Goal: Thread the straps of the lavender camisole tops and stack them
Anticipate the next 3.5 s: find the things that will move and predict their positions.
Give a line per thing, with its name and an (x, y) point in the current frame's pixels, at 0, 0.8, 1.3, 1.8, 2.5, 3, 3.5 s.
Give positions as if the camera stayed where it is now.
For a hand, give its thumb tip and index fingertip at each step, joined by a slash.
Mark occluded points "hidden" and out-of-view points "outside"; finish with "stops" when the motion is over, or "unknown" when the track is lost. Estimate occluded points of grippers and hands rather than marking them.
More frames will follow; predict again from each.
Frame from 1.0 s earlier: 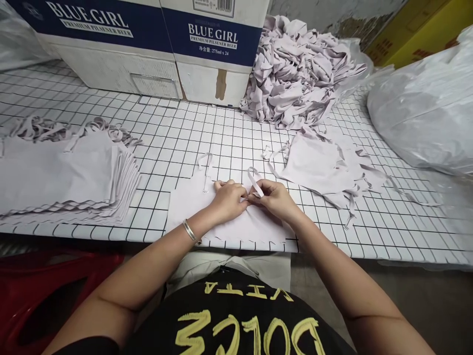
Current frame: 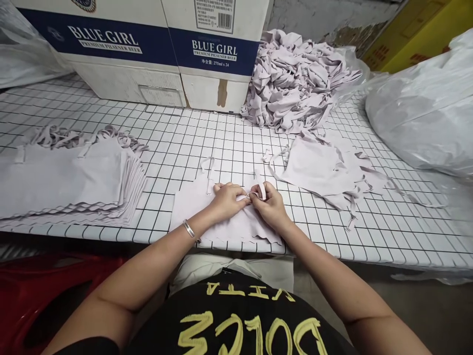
lavender camisole top: (225, 223) (226, 221) (88, 73) outside (32, 175) (35, 175) (37, 177)
left hand: (251, 199)/(249, 200) (179, 217)/(173, 207) outside outside (11, 134)/(4, 136) outside (10, 181)/(12, 180)
right hand: (250, 194)/(256, 193) (272, 225)/(280, 214) unknown

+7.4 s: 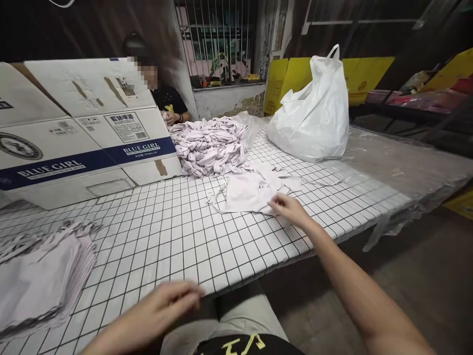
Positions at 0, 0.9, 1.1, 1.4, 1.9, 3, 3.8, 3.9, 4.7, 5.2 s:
lavender camisole top: (249, 193) (204, 189) (207, 167) (175, 163) (150, 157) (187, 260) (190, 257) (186, 254) (182, 261) (184, 267)
left hand: (204, 285)/(211, 286) (202, 178)/(214, 166) (182, 207)/(191, 200) (106, 170)/(111, 176) (89, 167)/(95, 170) (135, 307)/(137, 306) (149, 186)/(150, 184) (148, 178)/(150, 178) (157, 224)/(160, 219) (175, 256)/(175, 254)
right hand: (269, 204)/(272, 209) (193, 121)/(203, 121) (201, 95)/(205, 96) (212, 124)/(221, 121) (195, 155)/(202, 153) (238, 266)/(237, 258) (156, 298)/(146, 275) (153, 288)/(145, 272) (168, 219)/(175, 219) (174, 232)/(180, 232)

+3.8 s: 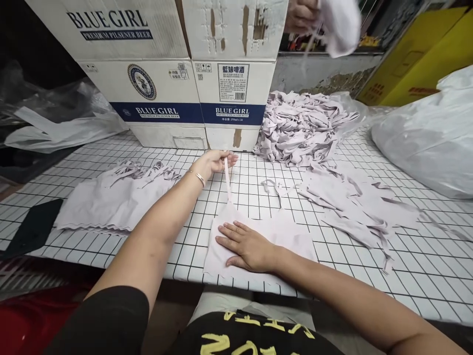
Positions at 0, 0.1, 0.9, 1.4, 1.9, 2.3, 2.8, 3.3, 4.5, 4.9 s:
lavender camisole top: (262, 247) (261, 242) (259, 250) (256, 254) (253, 256) (252, 255) stops
left hand: (230, 154)/(233, 153) (234, 146)/(237, 147) (237, 199)/(240, 194) (243, 236)/(242, 233) (246, 235)/(243, 237) (245, 234)/(242, 236) (243, 232)/(243, 238) (240, 235)/(241, 240) stops
right hand: (227, 269)/(216, 240) (228, 260)/(218, 239) (254, 200)/(258, 201) (256, 216)/(257, 217) (250, 226)/(253, 227) (247, 226)/(249, 225) (244, 231)/(246, 229) (245, 235)/(245, 232) (238, 233)/(245, 232) (238, 232)/(245, 233)

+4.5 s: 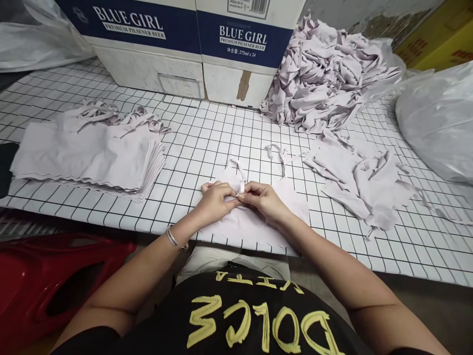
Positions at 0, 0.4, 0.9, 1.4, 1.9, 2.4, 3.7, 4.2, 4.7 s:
lavender camisole top: (248, 221) (247, 221) (247, 220) (246, 222) (250, 217) (256, 214) (253, 211) (267, 221) (265, 221)
left hand: (242, 202)/(238, 203) (241, 200)/(238, 202) (241, 198)/(237, 202) (241, 201)/(237, 203) (241, 201)/(239, 202) (213, 238)/(223, 211) (304, 270)/(316, 242) (309, 173)/(317, 178) (310, 167)/(315, 171)
right hand: (238, 197)/(245, 197) (238, 196)/(245, 197) (238, 195)/(245, 196) (240, 197)/(247, 200) (241, 175)/(243, 163) (273, 199)/(268, 180) (295, 122)/(294, 123) (318, 209)/(317, 202) (310, 228)/(302, 218)

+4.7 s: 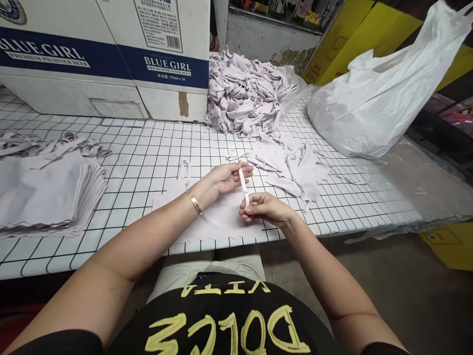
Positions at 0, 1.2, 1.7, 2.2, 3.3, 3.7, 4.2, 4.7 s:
left hand: (244, 163)/(248, 166) (232, 201)/(228, 204) (233, 201)/(226, 205) (231, 202)/(225, 205) (231, 201)/(225, 205) (232, 200)/(225, 205) (230, 202)/(226, 205) (214, 200)/(207, 187)
right hand: (247, 212)/(243, 206) (229, 195)/(235, 192) (226, 198)/(234, 192) (236, 200)/(236, 196) (227, 199)/(234, 193) (225, 200)/(233, 194) (229, 198)/(232, 195) (232, 177)/(242, 175)

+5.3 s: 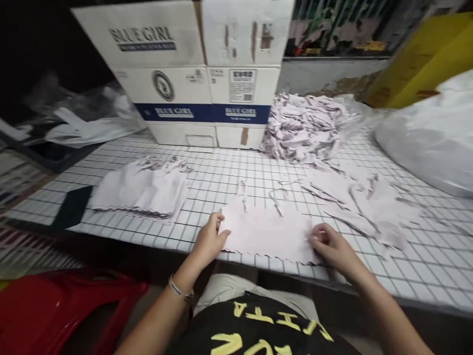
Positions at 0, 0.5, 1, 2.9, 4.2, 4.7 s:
lavender camisole top: (266, 233) (253, 232) (159, 123) (146, 189) (143, 188) (143, 184)
left hand: (227, 229)/(223, 219) (209, 225)/(211, 222) (100, 117)/(103, 108) (114, 183)/(109, 185) (124, 162)/(116, 164) unknown
right hand: (310, 237)/(315, 234) (287, 222)/(290, 221) (193, 120)/(194, 115) (171, 200)/(171, 202) (166, 202)/(166, 199) (151, 210)/(150, 194)

